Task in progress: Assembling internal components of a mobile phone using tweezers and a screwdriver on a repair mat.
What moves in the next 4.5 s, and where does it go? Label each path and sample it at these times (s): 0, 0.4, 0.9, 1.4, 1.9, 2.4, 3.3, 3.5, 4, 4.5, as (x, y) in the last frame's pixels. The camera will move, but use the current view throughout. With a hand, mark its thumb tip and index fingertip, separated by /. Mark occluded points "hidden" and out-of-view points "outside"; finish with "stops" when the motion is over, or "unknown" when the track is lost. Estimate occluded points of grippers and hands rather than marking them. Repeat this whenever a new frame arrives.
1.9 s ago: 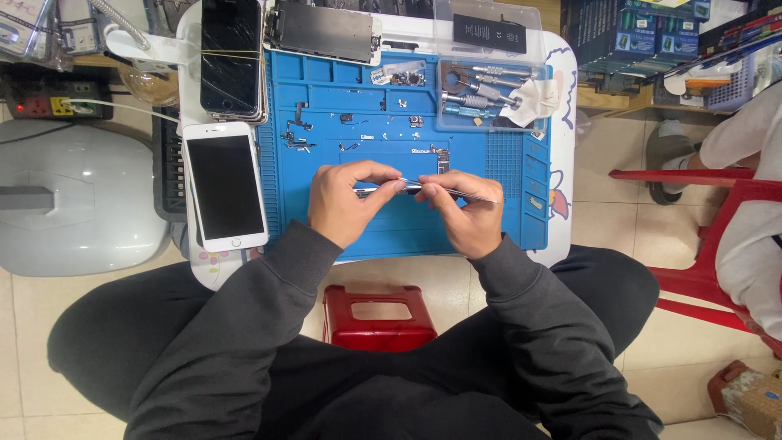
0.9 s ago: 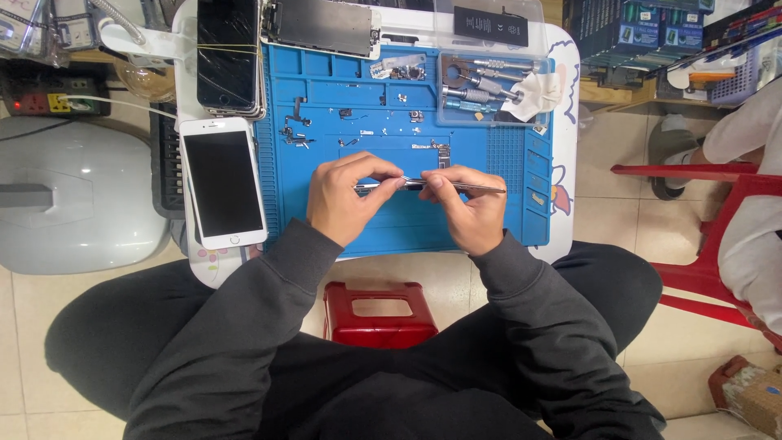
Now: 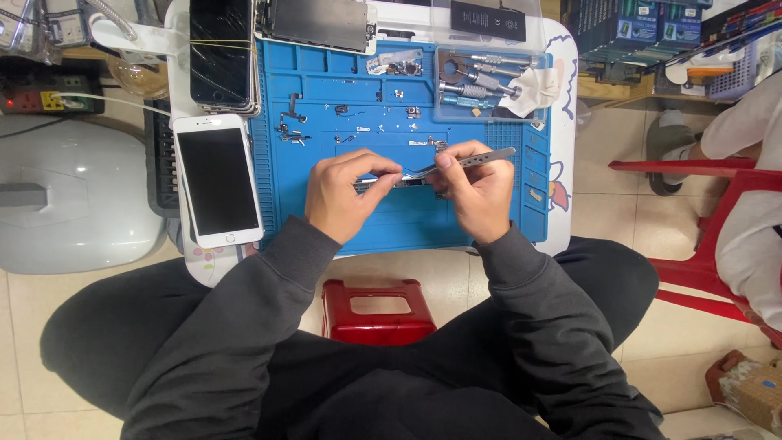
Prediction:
metal curved tweezers: (464, 161) (462, 170) (459, 168) (456, 164) (456, 164) (455, 197) (426, 204) stops
left hand: (396, 173)/(402, 171) (395, 173)/(400, 171) (397, 173)/(399, 171) (397, 174)/(400, 173) (397, 175)/(401, 164) (388, 178)/(386, 172) (373, 190)/(392, 158) (373, 189)/(391, 158) (374, 188)/(388, 161) (374, 187)/(386, 164)
right hand: (440, 153)/(435, 161) (426, 169)/(430, 164) (427, 166)/(427, 167) (425, 164)/(425, 166) (427, 164)/(425, 167) (425, 189)/(424, 191) (402, 194)/(403, 196) stops

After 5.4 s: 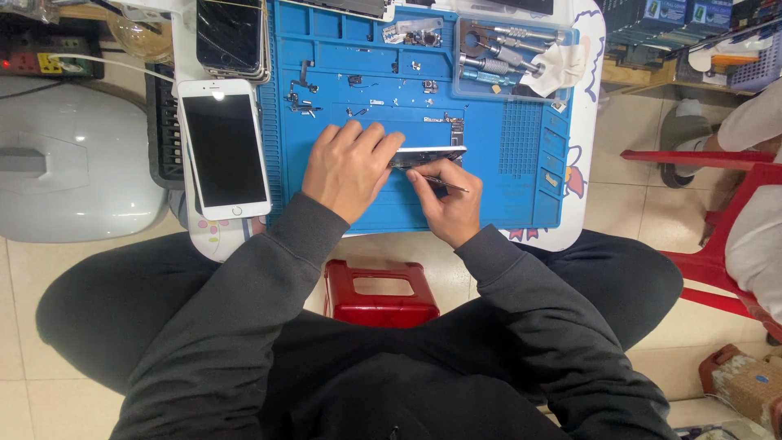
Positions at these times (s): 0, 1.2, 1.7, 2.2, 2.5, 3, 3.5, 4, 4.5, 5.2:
metal curved tweezers: (436, 181) (436, 180) (437, 179) (439, 182) (486, 207) (512, 180) (490, 175) stops
silver precision screwdriver: (507, 56) (507, 56) (507, 56) (507, 56) (507, 56) (507, 56) (507, 56) (507, 56) (514, 55) (554, 40)
right hand: (412, 170)/(412, 174) (411, 169)/(412, 172) (411, 168)/(413, 172) (413, 170)/(414, 173) (454, 190)/(455, 192) (505, 167)/(497, 153) (482, 208)/(483, 169) (496, 172)/(492, 145) (537, 66)/(537, 62) (570, 33)/(571, 23)

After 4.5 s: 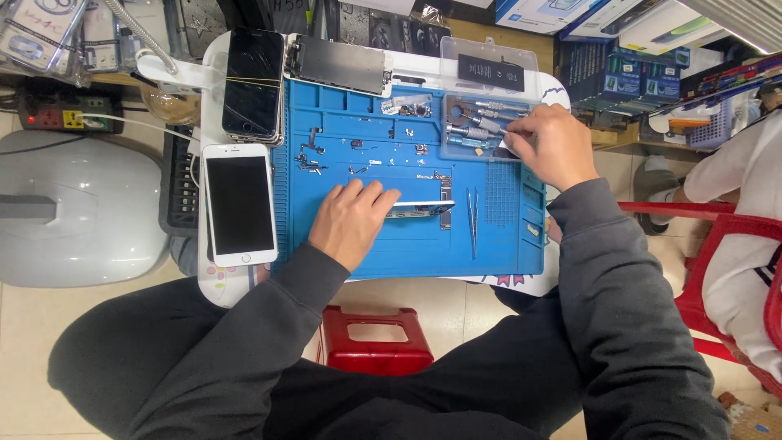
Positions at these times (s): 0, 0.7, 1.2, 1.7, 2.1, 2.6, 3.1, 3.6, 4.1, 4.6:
silver precision screwdriver: (491, 126) (521, 119) (439, 222) (422, 222) (428, 210) (416, 202) stops
left hand: (378, 208)/(392, 198) (381, 209)/(396, 188) (381, 203)/(395, 192) (388, 216)/(388, 209) (385, 226)/(380, 217) (381, 222)/(378, 219) stops
right hand: (511, 134)/(511, 131) (535, 113)/(534, 105) (432, 215)/(435, 214) (418, 221)/(420, 217) (416, 208)/(418, 208) (406, 197)/(411, 199) stops

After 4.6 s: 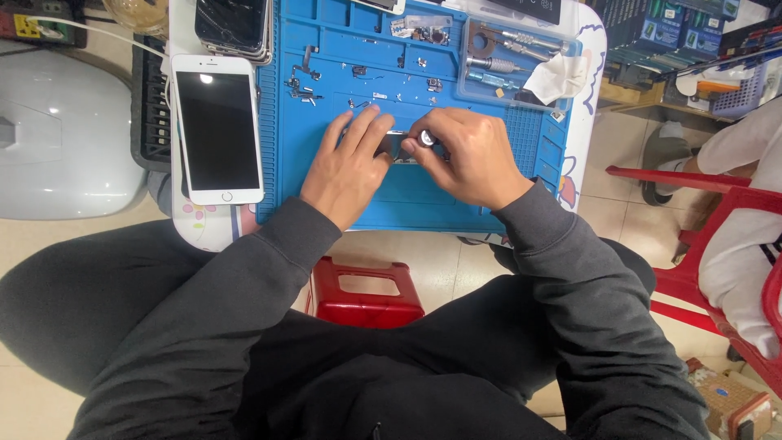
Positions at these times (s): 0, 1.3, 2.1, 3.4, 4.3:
silver precision screwdriver: (420, 142) (401, 143) hidden hidden (570, 41)
left hand: (384, 160)/(380, 159) (385, 157)/(381, 155) (386, 158)/(378, 157) (382, 159)/(377, 158) (365, 160)/(381, 159)
right hand: (409, 137)/(414, 140) (406, 134)/(400, 133) (399, 134)/(396, 128) (399, 127)/(390, 115) (599, 39)/(585, 31)

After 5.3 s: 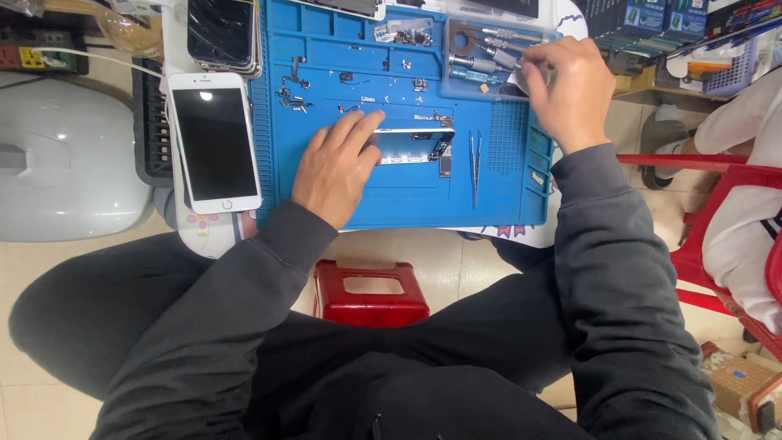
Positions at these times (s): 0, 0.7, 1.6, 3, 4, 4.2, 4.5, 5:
silver phone housing: (396, 145) (399, 162) (396, 152) stops
metal curved tweezers: (475, 170) (488, 159) (423, 187) (415, 175) (431, 175) (434, 176) (440, 176) (525, 158)
left hand: (361, 157)/(370, 160) (375, 164)/(395, 148) (367, 150)/(391, 135) (367, 151)/(389, 135) (370, 155)/(391, 141) (369, 155)/(390, 140) (373, 157)/(388, 137) (377, 161)/(388, 142)
right hand: (531, 63)/(525, 61) (487, 167)/(498, 174) (426, 191)/(417, 177) (406, 174)/(409, 171) (405, 177)/(401, 173) (406, 179)/(404, 174) (431, 178)/(429, 165) (500, 146)/(521, 131)

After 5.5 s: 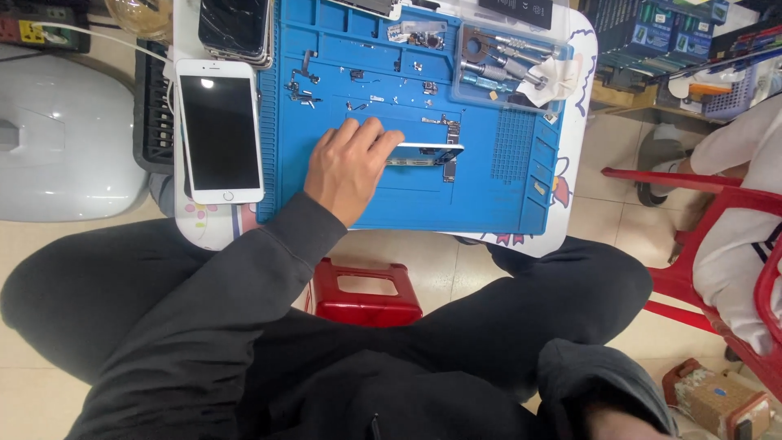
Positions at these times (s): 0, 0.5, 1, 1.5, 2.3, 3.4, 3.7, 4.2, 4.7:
metal curved tweezers: hidden hidden hidden (432, 73) (376, 35) (375, 38) (378, 39) (376, 38) (426, 57)
left hand: (381, 153)/(394, 142) (377, 151)/(394, 143) (384, 156)/(394, 142) (386, 152)/(395, 147) (384, 150)/(393, 139) (380, 151)/(389, 144) (383, 151)/(392, 143) (380, 151)/(390, 145) (415, 165)/(407, 120)
right hand: (732, 396)/(712, 385) (731, 362)/(715, 328) (772, 361)/(737, 284) (395, 63)/(399, 61) (347, 34)/(355, 44) (347, 39)/(354, 50) (350, 38)/(357, 54) (347, 39)/(354, 52) (390, 46)/(393, 57)

